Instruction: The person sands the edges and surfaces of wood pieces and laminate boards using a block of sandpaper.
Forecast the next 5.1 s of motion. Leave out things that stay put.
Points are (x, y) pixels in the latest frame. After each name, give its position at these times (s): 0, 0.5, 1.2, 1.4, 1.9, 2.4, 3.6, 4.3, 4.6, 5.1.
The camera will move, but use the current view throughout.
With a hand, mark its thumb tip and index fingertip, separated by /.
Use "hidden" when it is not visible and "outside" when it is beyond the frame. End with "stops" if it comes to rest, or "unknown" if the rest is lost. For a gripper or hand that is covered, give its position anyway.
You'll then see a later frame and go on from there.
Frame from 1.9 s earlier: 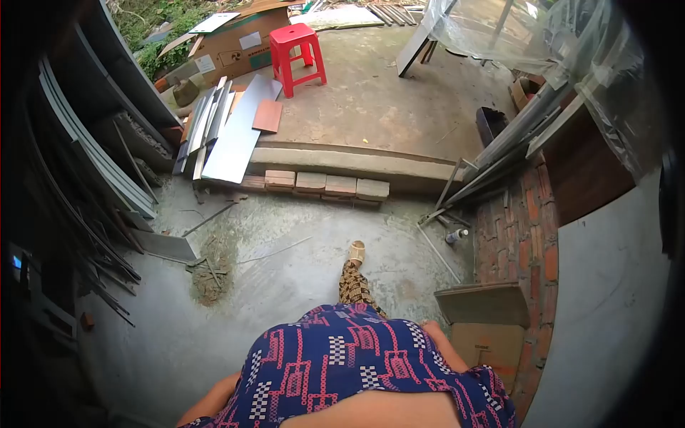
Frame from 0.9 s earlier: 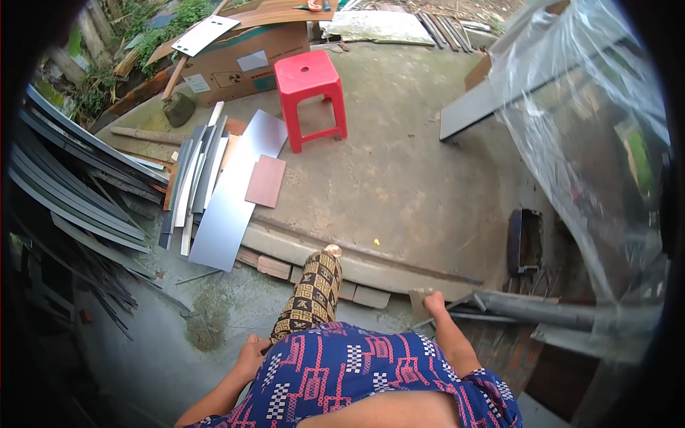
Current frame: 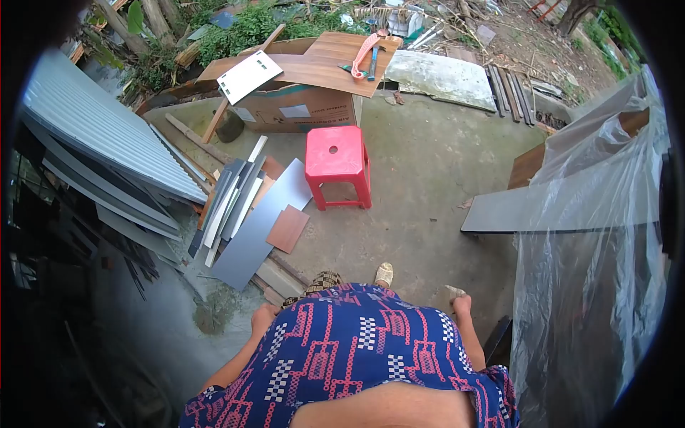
brown sandpaper piece: (454, 294) (426, 235) (382, 159) (380, 140) (386, 102) (382, 115) (440, 33) (395, 33) (348, 36) (318, 58)
red plastic stool: (337, 163) (337, 163) (337, 163) (337, 163) (337, 163) (339, 166) (334, 142) hidden hidden hidden
left hand: (286, 316)/(281, 315) (282, 301)/(286, 298) (278, 205)/(280, 203) (286, 197)/(287, 195) (288, 171)/(296, 169) (316, 164)/(305, 153) (354, 116)/(350, 117) (324, 113)/(326, 112) (325, 120)/(326, 120) (321, 121)/(321, 121)
right hand: (452, 302)/(453, 297) (432, 232)/(432, 228) (387, 156)/(387, 154) (383, 135)/(383, 135) (389, 98)/(387, 98) (388, 115)/(385, 114) (446, 34)/(444, 33) (398, 33)/(398, 31) (352, 37)/(350, 35) (320, 62)/(317, 60)

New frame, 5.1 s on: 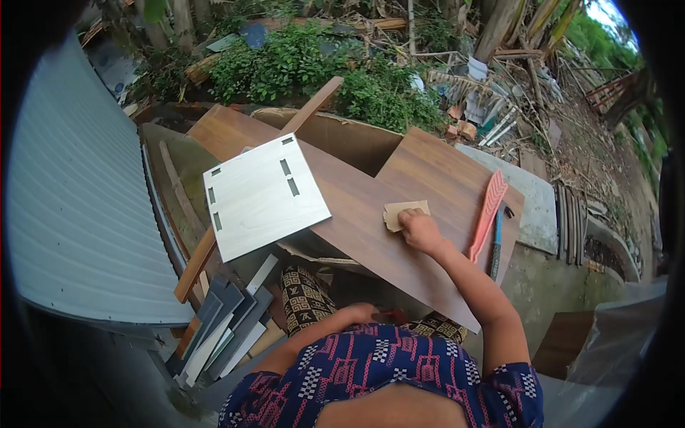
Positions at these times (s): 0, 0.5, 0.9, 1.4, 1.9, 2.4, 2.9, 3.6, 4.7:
brown sandpaper piece: (405, 215) (396, 189) (383, 156) (409, 225) (408, 226) (424, 220) (442, 187) (395, 235) (371, 233)
white square slotted panel: (264, 197) (264, 197) (268, 199) (267, 197) (274, 202) (317, 226) (328, 229) (329, 231) (316, 241)
left hand: (378, 328)/(375, 315) (241, 270)/(245, 266) (224, 244)/(230, 245) (230, 234)/(233, 228) (242, 238)/(243, 216) (260, 257)/(266, 232) (283, 260)/(288, 240) (305, 266)/(309, 245) (297, 287)/(297, 267)
right hand: (406, 228)/(402, 221) (263, 186)/(265, 182) (398, 166)/(396, 164) (407, 238)/(401, 221) (397, 240)/(396, 216) (407, 232)/(406, 211) (435, 196)/(436, 182) (386, 245)/(378, 230) (365, 257)/(359, 225)

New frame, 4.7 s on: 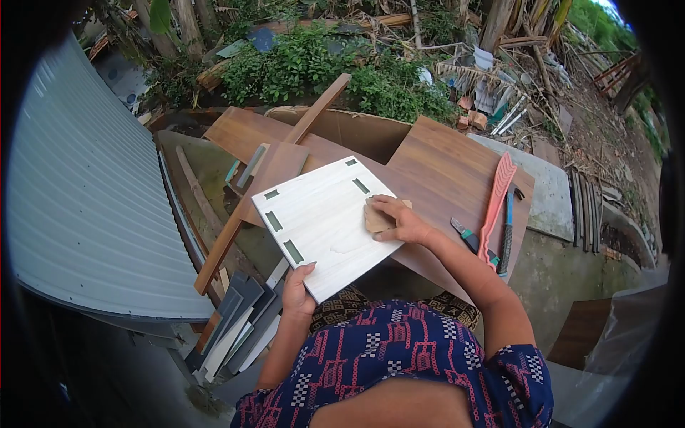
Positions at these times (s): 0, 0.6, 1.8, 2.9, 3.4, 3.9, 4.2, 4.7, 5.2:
brown sandpaper piece: (383, 215) (338, 199) (321, 183) (390, 221) (353, 227) (348, 169) (331, 241) (363, 244) (293, 238)
left hand: (314, 267)/(314, 250) (307, 261)/(312, 251) (321, 276)/(314, 258) (288, 259)/(311, 247) (286, 264)/(308, 251) (318, 271)/(318, 260) (288, 266)/(310, 252) (281, 258)/(307, 247) (318, 269)/(307, 250)
right hand: (379, 238)/(372, 208) (333, 215)/(327, 197) (316, 196)/(314, 183) (376, 238)/(372, 218) (346, 253)/(336, 225) (338, 178)/(336, 163) (332, 256)/(317, 237) (361, 263)/(351, 243) (296, 250)/(281, 232)

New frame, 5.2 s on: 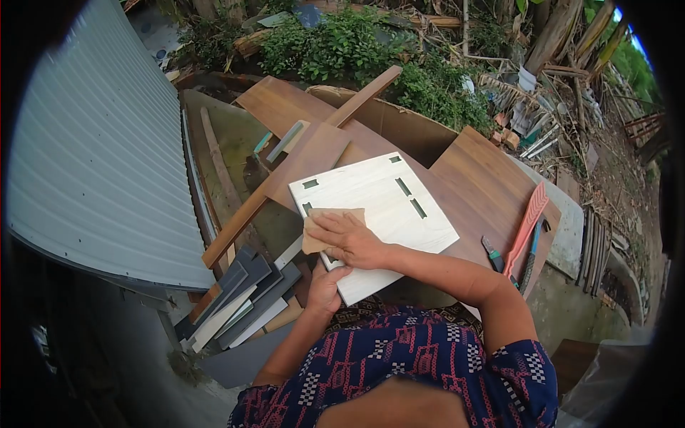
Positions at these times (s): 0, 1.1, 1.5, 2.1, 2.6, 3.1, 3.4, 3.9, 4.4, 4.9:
brown sandpaper piece: (330, 229) (415, 239) (441, 215) (561, 125) (424, 131) (414, 112) (392, 210) (380, 200) (423, 108) (434, 179)
white square slotted panel: (372, 226) (389, 209) (412, 201) (454, 186) (405, 173) (391, 186) (383, 181) (383, 186) (393, 199) (393, 192)
left hand: (351, 267)/(340, 243) (356, 248)/(355, 211) (358, 208)/(377, 186) (420, 201)/(416, 182) (368, 152)/(371, 153) (353, 183)/(358, 173) (343, 174)/(349, 166) (340, 176)/(346, 170) (354, 202)/(360, 189) (352, 196)/(357, 179)
right hand: (330, 243)/(317, 220) (428, 261)/(417, 237) (458, 233)/(450, 213) (573, 133)/(563, 122) (413, 162)/(414, 133) (406, 133)/(412, 106) (388, 231)/(391, 200) (379, 221)/(381, 189) (413, 117)/(415, 101) (419, 190)/(428, 169)

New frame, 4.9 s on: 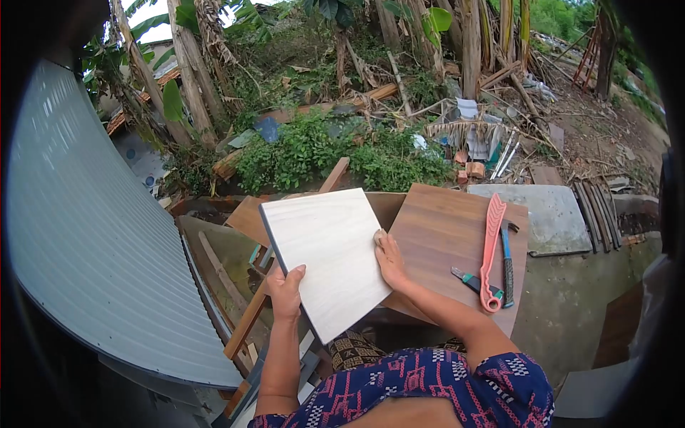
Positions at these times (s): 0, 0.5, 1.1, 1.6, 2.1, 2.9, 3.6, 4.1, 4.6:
brown sandpaper piece: (381, 240) (370, 223) (371, 199) (360, 293) (407, 287) (416, 275) (417, 284) stops
white square slotted panel: (330, 259) (342, 256) (331, 255) (322, 269) (319, 289) (356, 259) (368, 218) stops
short brown laminate board with green edges: (270, 276) (270, 276) (270, 276) (270, 276) (270, 276) (270, 276) (270, 276) (270, 276) (283, 262)
left hand: (301, 269)/(304, 258) (302, 271)/(305, 259) (308, 275)/(312, 265) (284, 286)/(287, 278) (289, 310)/(293, 303) (327, 280)/(330, 273) (346, 232)/(351, 235) (292, 268)/(283, 270) (285, 282)/(288, 286)
right hand: (372, 253)/(375, 235) (357, 239)/(361, 217) (363, 209)/(366, 192) (363, 308)/(353, 289) (415, 272)/(404, 278) (427, 262)/(414, 266) (424, 270)/(415, 279) stops

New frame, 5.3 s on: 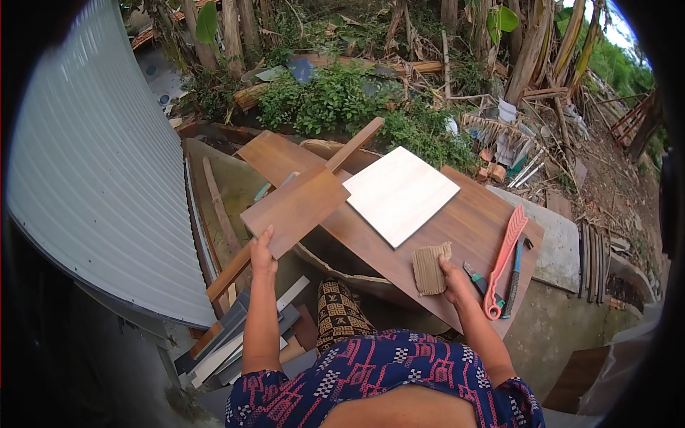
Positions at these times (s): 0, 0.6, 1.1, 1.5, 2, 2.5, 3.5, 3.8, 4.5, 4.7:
brown sandpaper piece: (430, 269) (408, 234) (400, 218) (410, 237) (470, 196) (485, 208) (453, 212) (430, 220) (452, 248) (465, 236)
short brown laminate board with green edges: (296, 210) (411, 228) (451, 245) (461, 245) (454, 242) (440, 228) (427, 247) (435, 253) (442, 261) (445, 253)
left hand: (272, 227)/(271, 221) (354, 235)/(361, 228) (398, 259)/(401, 246) (400, 272)/(401, 259) (363, 250)/(364, 237) (361, 238)/(362, 234) (403, 255)/(399, 225) (409, 271)/(405, 239) (427, 270)/(430, 245) (415, 273)/(418, 246)
right hand: (442, 255)/(429, 260) (398, 253)/(399, 226) (406, 243)/(400, 218) (424, 252)/(412, 236) (480, 207)/(468, 201) (490, 208)/(477, 201) (452, 229)/(450, 211) (440, 241)/(433, 224) (447, 265)/(445, 241) (461, 259)/(463, 237)

